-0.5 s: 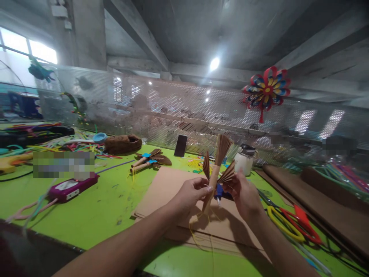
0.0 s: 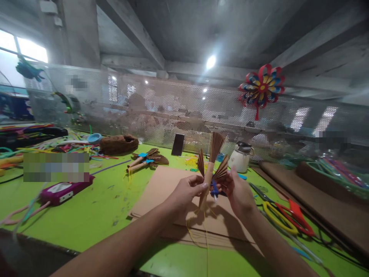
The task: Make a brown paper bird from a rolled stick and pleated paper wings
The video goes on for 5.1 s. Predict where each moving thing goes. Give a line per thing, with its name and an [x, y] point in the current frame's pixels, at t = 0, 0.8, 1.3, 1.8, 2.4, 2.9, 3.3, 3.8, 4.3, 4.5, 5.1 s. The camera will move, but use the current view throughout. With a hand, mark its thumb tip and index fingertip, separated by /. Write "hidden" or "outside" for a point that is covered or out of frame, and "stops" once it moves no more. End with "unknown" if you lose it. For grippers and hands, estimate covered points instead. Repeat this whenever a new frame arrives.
right hand: [234, 167]/[219, 176] [227, 170]/[217, 177] [226, 170]/[218, 176] [220, 175]/[217, 174] [221, 176]/[220, 178] [219, 179]/[218, 180] [219, 178]/[219, 178] [221, 179]/[220, 179] [218, 178]/[218, 179] [218, 178]/[219, 181] [215, 183]/[217, 180]

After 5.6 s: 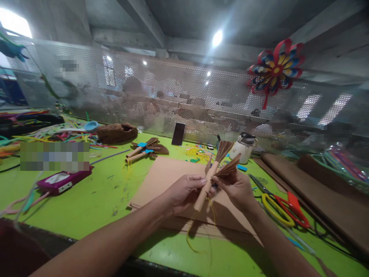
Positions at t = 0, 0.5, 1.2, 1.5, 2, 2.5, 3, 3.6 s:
brown paper bird with pleated wings: [211, 174] [209, 172] [209, 168] [209, 165] [208, 164] [207, 164] [204, 166] [204, 167]
left hand: [208, 182]/[214, 184] [209, 181]/[212, 183] [212, 180]/[211, 180] [211, 178]/[211, 177] [208, 176]/[210, 176] [206, 176]/[205, 178] stops
right hand: [214, 180]/[215, 175] [212, 178]/[215, 174] [213, 177]/[214, 176] [214, 177]/[214, 180] [214, 177]/[213, 178] [212, 177]/[209, 177] [209, 181]/[204, 179] [207, 184]/[203, 183]

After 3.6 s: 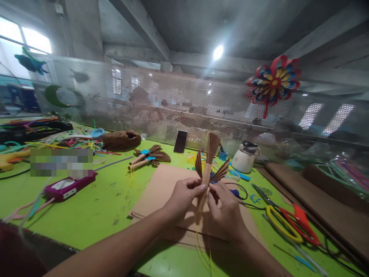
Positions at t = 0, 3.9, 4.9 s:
brown paper bird with pleated wings: [206, 175] [175, 168] [171, 175]
left hand: [209, 187]/[209, 188] [185, 181]/[189, 181] [189, 190]/[193, 191]

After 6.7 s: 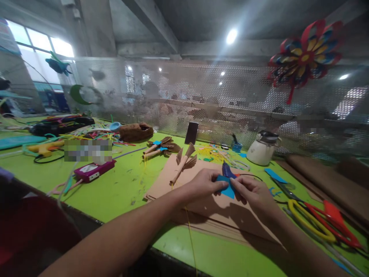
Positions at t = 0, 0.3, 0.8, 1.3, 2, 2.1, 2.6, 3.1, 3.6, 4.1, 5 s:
small blue paper square: [226, 186] [223, 186] [224, 182] [222, 177] [222, 176] [221, 176] [221, 176] [222, 177] [222, 177] [222, 177] [224, 181]
left hand: [231, 185]/[225, 190] [229, 172]/[223, 187] [230, 184]/[226, 187] [224, 177]/[221, 177] [225, 175]/[222, 178] [225, 175]/[222, 177] [226, 175]/[226, 177] [226, 170]/[222, 177] [224, 177]/[221, 180] [225, 179]/[222, 182] [228, 180]/[226, 185]
right hand: [232, 182]/[236, 194] [231, 182]/[233, 191] [232, 180]/[234, 189] [229, 185]/[231, 192] [229, 185]/[229, 193] [228, 185]/[229, 193] [230, 183]/[232, 195] [227, 185]/[230, 194] [226, 188]/[229, 194] [225, 188]/[228, 196] [228, 183]/[232, 193]

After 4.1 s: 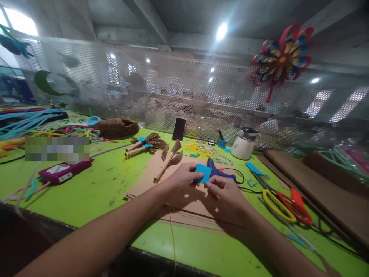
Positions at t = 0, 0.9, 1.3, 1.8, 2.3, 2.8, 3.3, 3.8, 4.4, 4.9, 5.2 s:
left hand: [206, 176]/[203, 178] [208, 177]/[207, 181] [207, 177]/[204, 181] [206, 177]/[205, 180] [206, 174]/[205, 180] [208, 179]/[210, 182] [206, 176]/[201, 180] [203, 172]/[198, 179] [203, 172]/[200, 179] [198, 164]/[194, 174] [203, 163]/[204, 177]
right hand: [205, 184]/[209, 192] [208, 179]/[212, 188] [208, 179]/[213, 189] [207, 180]/[211, 188] [208, 180]/[212, 187] [210, 179]/[214, 187] [210, 180]/[214, 188] [211, 179]/[213, 187] [211, 177]/[212, 183] [215, 173]/[217, 181] [214, 174]/[215, 182]

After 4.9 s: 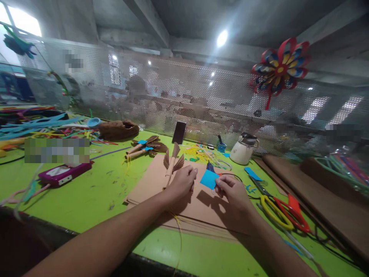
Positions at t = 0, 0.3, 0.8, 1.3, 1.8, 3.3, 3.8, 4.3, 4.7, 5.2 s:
small blue paper square: [209, 179] [208, 180] [205, 179] [205, 182] [204, 180] [201, 180] [200, 182] [198, 177] [197, 171] [198, 170]
scissors with yellow and red handles: [276, 205] [276, 205] [276, 205] [276, 205] [276, 205] [276, 205] [273, 206] [283, 203] [254, 186] [221, 181]
left hand: [198, 169]/[195, 180] [204, 169]/[204, 183] [205, 177]/[201, 180] [208, 182]/[206, 185] [205, 176]/[201, 181] [202, 179]/[207, 183] [201, 182]/[206, 185] [199, 175]/[201, 175] [197, 168]/[196, 167] [201, 174]/[199, 171]
right hand: [215, 179]/[217, 187] [215, 180]/[216, 187] [211, 186]/[212, 192] [210, 185]/[214, 193] [209, 185]/[212, 194] [273, 197]/[277, 200] [273, 204]/[267, 189] [280, 200]/[272, 192] [243, 178]/[242, 170] [215, 176]/[215, 171]

